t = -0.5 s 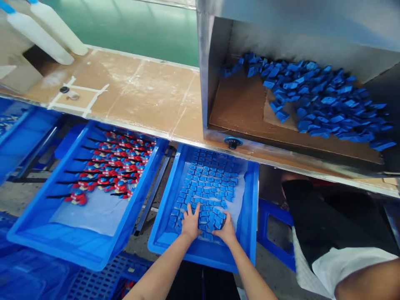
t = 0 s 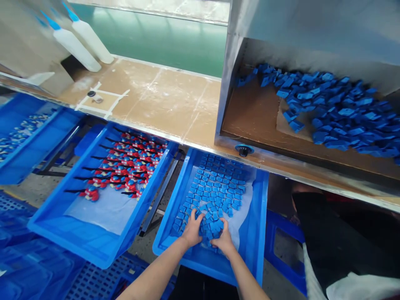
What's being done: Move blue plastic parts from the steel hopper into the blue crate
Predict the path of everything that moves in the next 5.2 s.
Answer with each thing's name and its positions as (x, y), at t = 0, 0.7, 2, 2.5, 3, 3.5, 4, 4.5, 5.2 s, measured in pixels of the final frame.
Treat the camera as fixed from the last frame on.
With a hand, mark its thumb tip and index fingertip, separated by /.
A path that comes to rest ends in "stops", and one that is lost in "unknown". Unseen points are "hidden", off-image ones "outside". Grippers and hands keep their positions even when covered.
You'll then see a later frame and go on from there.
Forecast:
handful of blue plastic parts: (210, 228) (207, 228) (215, 224) (238, 214) (269, 120) (258, 115) stops
left hand: (199, 243)/(204, 215) (198, 245)/(205, 218) (200, 230)/(213, 217) (223, 214)/(238, 203) unknown
right hand: (210, 239)/(218, 217) (208, 242)/(213, 220) (344, 225)/(342, 211) (254, 200)/(262, 183) (276, 100)/(278, 98) (236, 220)/(242, 199) (226, 219)/(234, 197) (226, 222)/(227, 198) (224, 220)/(226, 201)

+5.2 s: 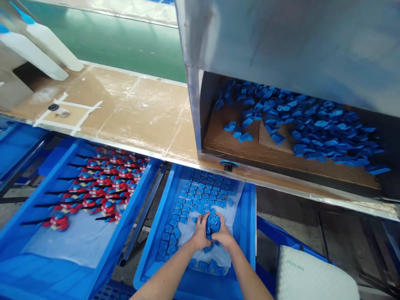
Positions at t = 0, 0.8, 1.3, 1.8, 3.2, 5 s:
handful of blue plastic parts: (212, 225) (248, 182) (243, 140) (240, 123) hidden hidden
handful of blue plastic parts: hidden hidden hidden (196, 203) (195, 209) (191, 229)
left hand: (208, 243)/(208, 213) (241, 199)/(254, 171) (234, 144)/(235, 129) (184, 265)/(187, 236) (191, 227)/(182, 203) unknown
right hand: (214, 237)/(216, 214) (250, 195)/(250, 168) (270, 152)/(273, 142) (218, 262)/(216, 235) (199, 224)/(207, 205) (185, 239)/(190, 219)

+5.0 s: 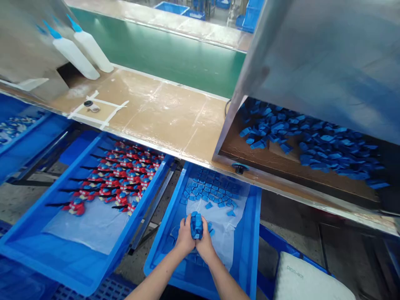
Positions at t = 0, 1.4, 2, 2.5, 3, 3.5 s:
handful of blue plastic parts: (196, 226) (262, 147) (252, 134) hidden hidden hidden
right hand: (191, 235)/(196, 217) (291, 145)/(287, 142) (216, 244)/(211, 227) (209, 257)/(201, 248) (210, 265)/(201, 260) (210, 263)/(202, 256)

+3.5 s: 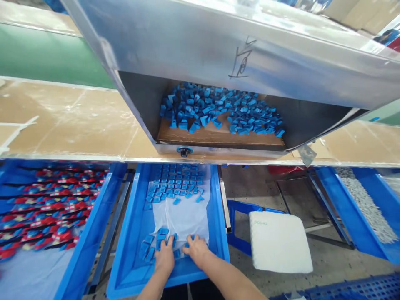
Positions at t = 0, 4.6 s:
white seat cushion: (280, 242) (296, 252)
left hand: (165, 251)/(171, 238) (292, 294)/(289, 276)
right hand: (191, 254)/(183, 253) outside

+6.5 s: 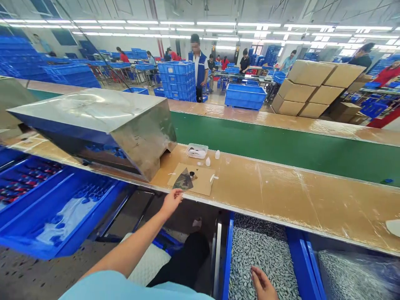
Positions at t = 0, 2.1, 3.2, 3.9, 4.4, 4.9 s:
small white glue bottle: (208, 162) (210, 161) (246, 163) (276, 170) hidden hidden
small white glue bottle: (217, 154) (217, 154) (274, 163) (288, 177) hidden hidden
clear plastic tray: (197, 151) (197, 151) (197, 151) (197, 151) (197, 151) (213, 155)
left hand: (182, 195)/(182, 192) (210, 165)/(207, 164) (244, 168)/(246, 166) (270, 181)/(271, 177) (234, 192)/(235, 190) (202, 189)/(204, 188)
right hand: (250, 265)/(248, 263) (277, 183)/(285, 184) (269, 166)/(270, 166) (284, 179)/(290, 181) (215, 157)/(214, 157) (218, 162)/(218, 166)

